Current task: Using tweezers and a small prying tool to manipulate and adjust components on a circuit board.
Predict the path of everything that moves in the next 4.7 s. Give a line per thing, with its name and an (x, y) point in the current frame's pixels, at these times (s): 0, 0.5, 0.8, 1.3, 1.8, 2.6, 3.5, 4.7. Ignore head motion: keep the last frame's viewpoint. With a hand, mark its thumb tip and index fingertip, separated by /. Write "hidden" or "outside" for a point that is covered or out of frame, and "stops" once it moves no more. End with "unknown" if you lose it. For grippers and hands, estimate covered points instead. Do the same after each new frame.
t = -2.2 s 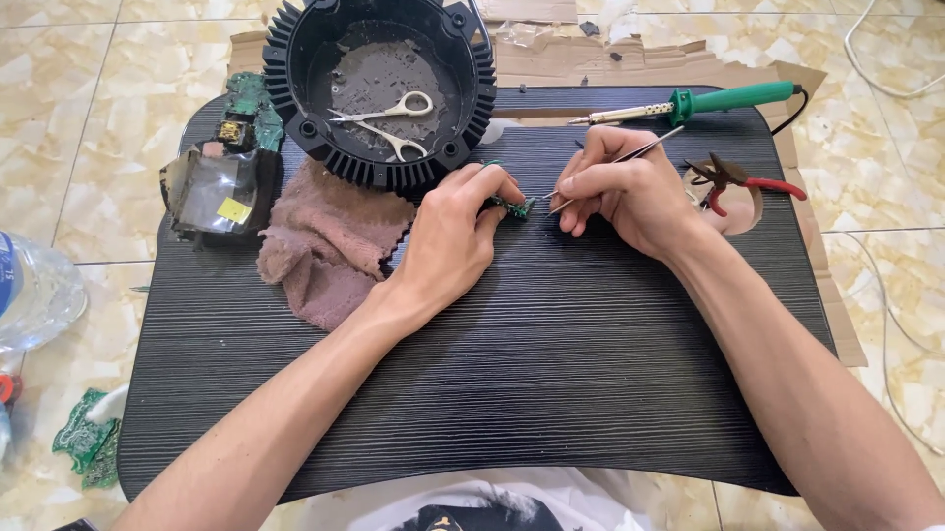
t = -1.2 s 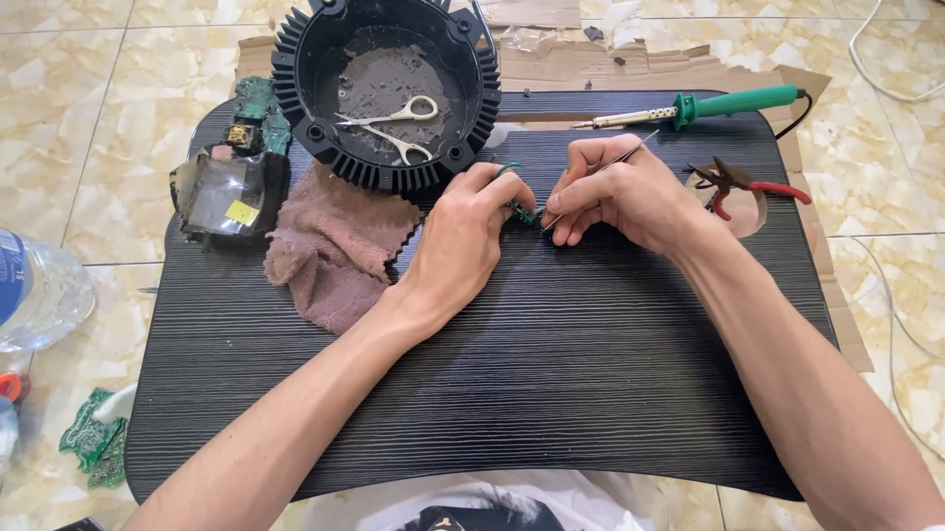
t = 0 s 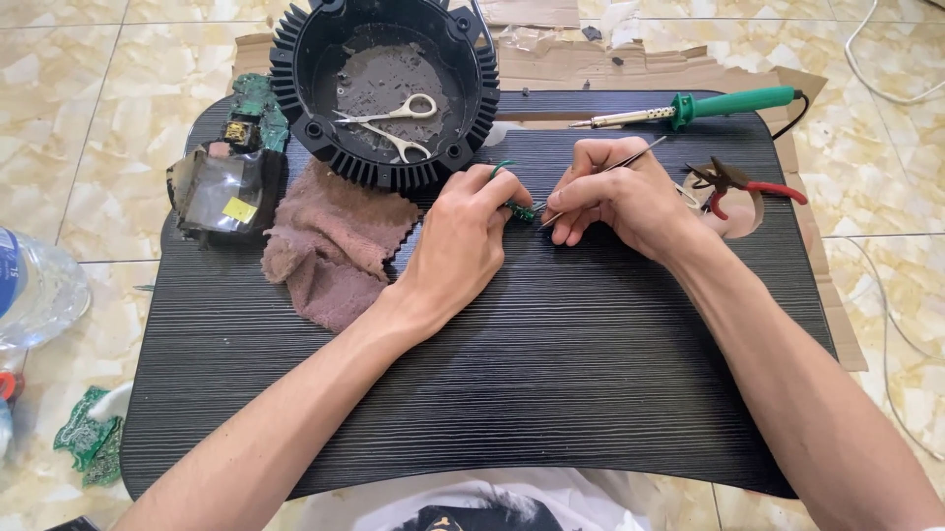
left hand: (501, 205)/(528, 202) (501, 205)/(528, 207) (500, 204)/(528, 204) (500, 205)/(524, 203) (502, 205)/(524, 203) (501, 200)/(523, 201) (501, 198)/(524, 200) (524, 208)/(529, 202)

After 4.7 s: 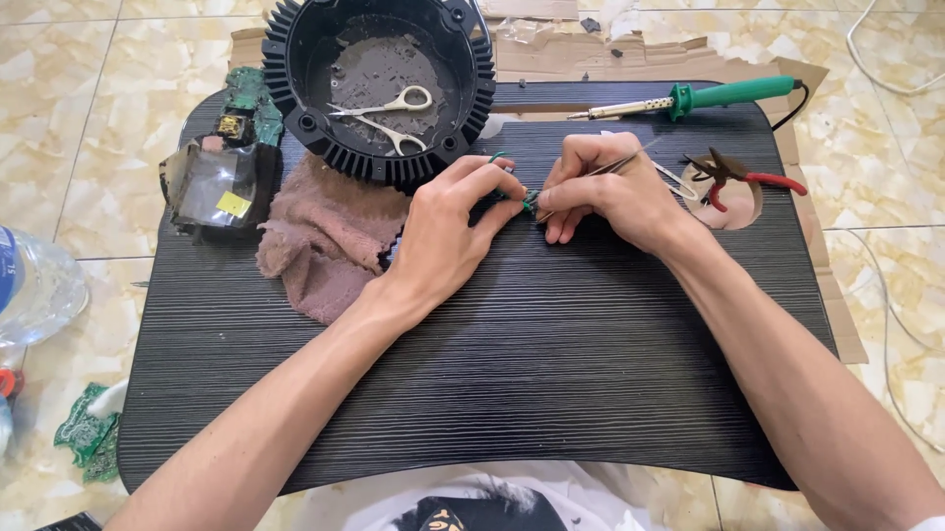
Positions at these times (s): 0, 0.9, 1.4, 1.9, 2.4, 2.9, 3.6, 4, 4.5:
left hand: (519, 202)/(523, 196) (495, 189)/(518, 166) (492, 193)/(517, 173) (489, 189)/(516, 174) (517, 198)/(529, 189) (516, 200)/(530, 194) (517, 195)/(528, 190) (516, 198)/(527, 194) (517, 192)/(530, 173)

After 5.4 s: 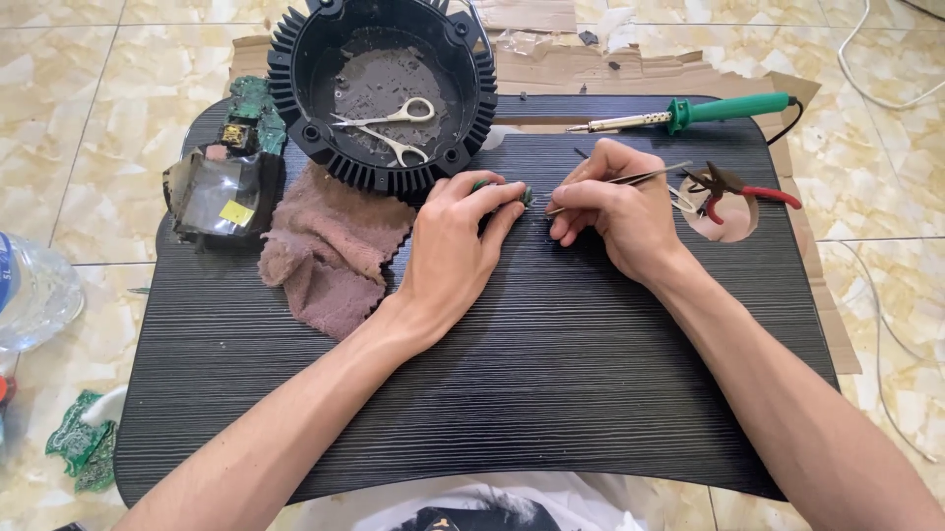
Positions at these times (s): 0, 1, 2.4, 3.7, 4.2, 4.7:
small green circuit board with wires: (514, 198) (515, 198) (511, 206) (509, 210) (503, 207) (494, 232)
metal tweezers: (617, 183) (610, 185) (597, 190) (582, 181) (588, 171) (604, 138)
left hand: (520, 204)/(528, 186) (517, 201)/(525, 185) (518, 209)/(523, 197) (518, 212)/(523, 203) (516, 207)/(518, 196) (519, 229)/(521, 225)
right hand: (558, 191)/(580, 197) (550, 193)/(569, 195) (538, 203)/(551, 201) (527, 198)/(540, 198) (528, 191)/(540, 187) (536, 142)/(542, 151)

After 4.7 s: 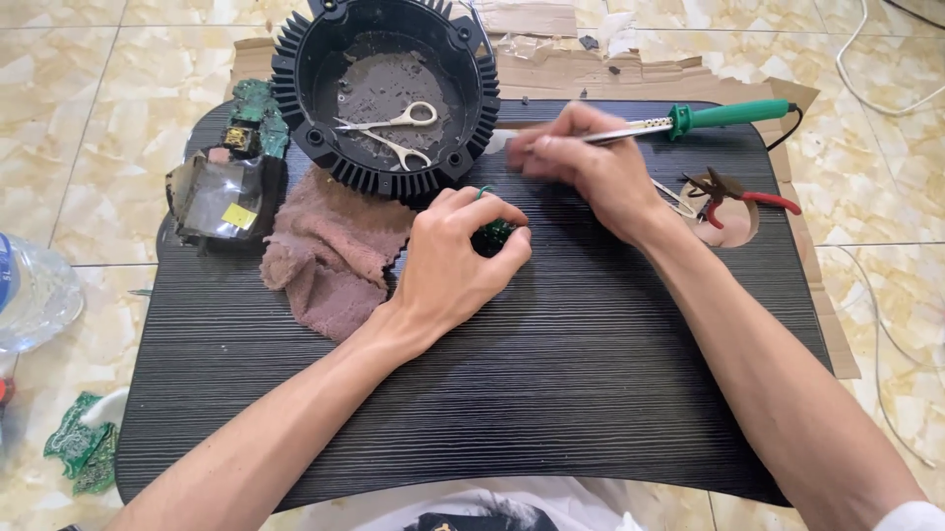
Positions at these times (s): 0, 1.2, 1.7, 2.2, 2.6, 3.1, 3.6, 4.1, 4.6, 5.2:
small green circuit board with wires: (495, 230) (518, 212) (516, 203) (510, 199) (513, 200) (520, 212) (518, 203) (528, 194) stops
metal tweezers: (605, 136) (602, 173) (604, 173) (618, 169) (612, 173) (595, 179) (590, 181) (605, 173) (603, 171) (596, 167)
left hand: (520, 227)/(522, 223) (517, 223)/(528, 174) (513, 197)/(498, 158) (506, 219)/(501, 173) (526, 228)/(503, 183) (536, 242)/(515, 162) (527, 207)/(519, 163) (521, 188)/(519, 153) (513, 180)/(523, 151) (513, 178)/(519, 149)
right hand: (537, 140)/(543, 149) (543, 175)/(541, 165) (548, 176)/(544, 167) (563, 178)/(575, 171) (554, 190)/(567, 176) (538, 199)/(552, 181) (536, 202)/(550, 181) (554, 184)/(558, 175) (551, 189)/(565, 184) (543, 187)/(557, 182)

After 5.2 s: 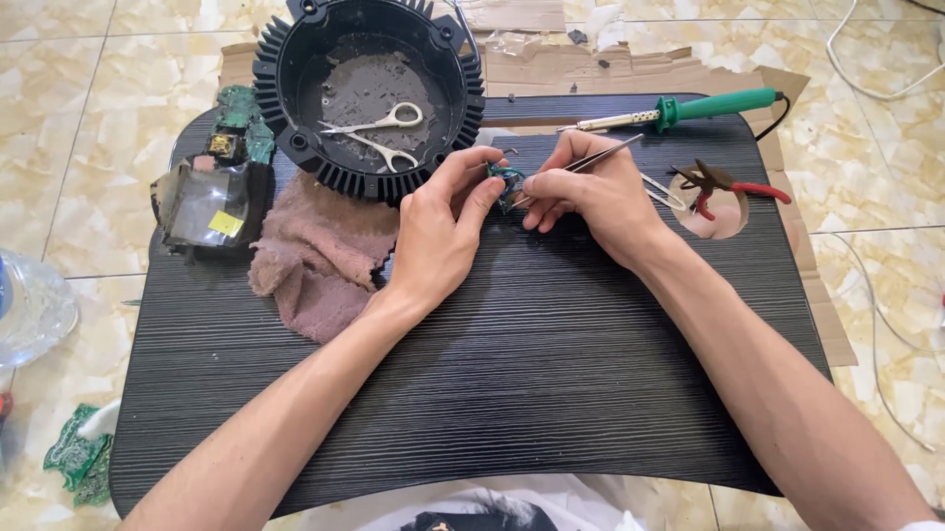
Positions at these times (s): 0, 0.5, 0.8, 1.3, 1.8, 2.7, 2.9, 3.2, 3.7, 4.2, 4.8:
small green circuit board with wires: (508, 189) (508, 190) (507, 188) (505, 188) (502, 184) (500, 184) (499, 174) (493, 185) (499, 185) (499, 201) (500, 208)
left hand: (496, 178)/(501, 150) (497, 179)/(502, 152) (497, 179)/(500, 153) (496, 179)/(499, 153) (492, 174)/(495, 150) (489, 174)/(492, 152) (493, 185)/(492, 156) (502, 201)/(477, 161) (498, 186)/(504, 160) (505, 196)/(507, 183) (515, 218)/(500, 190)

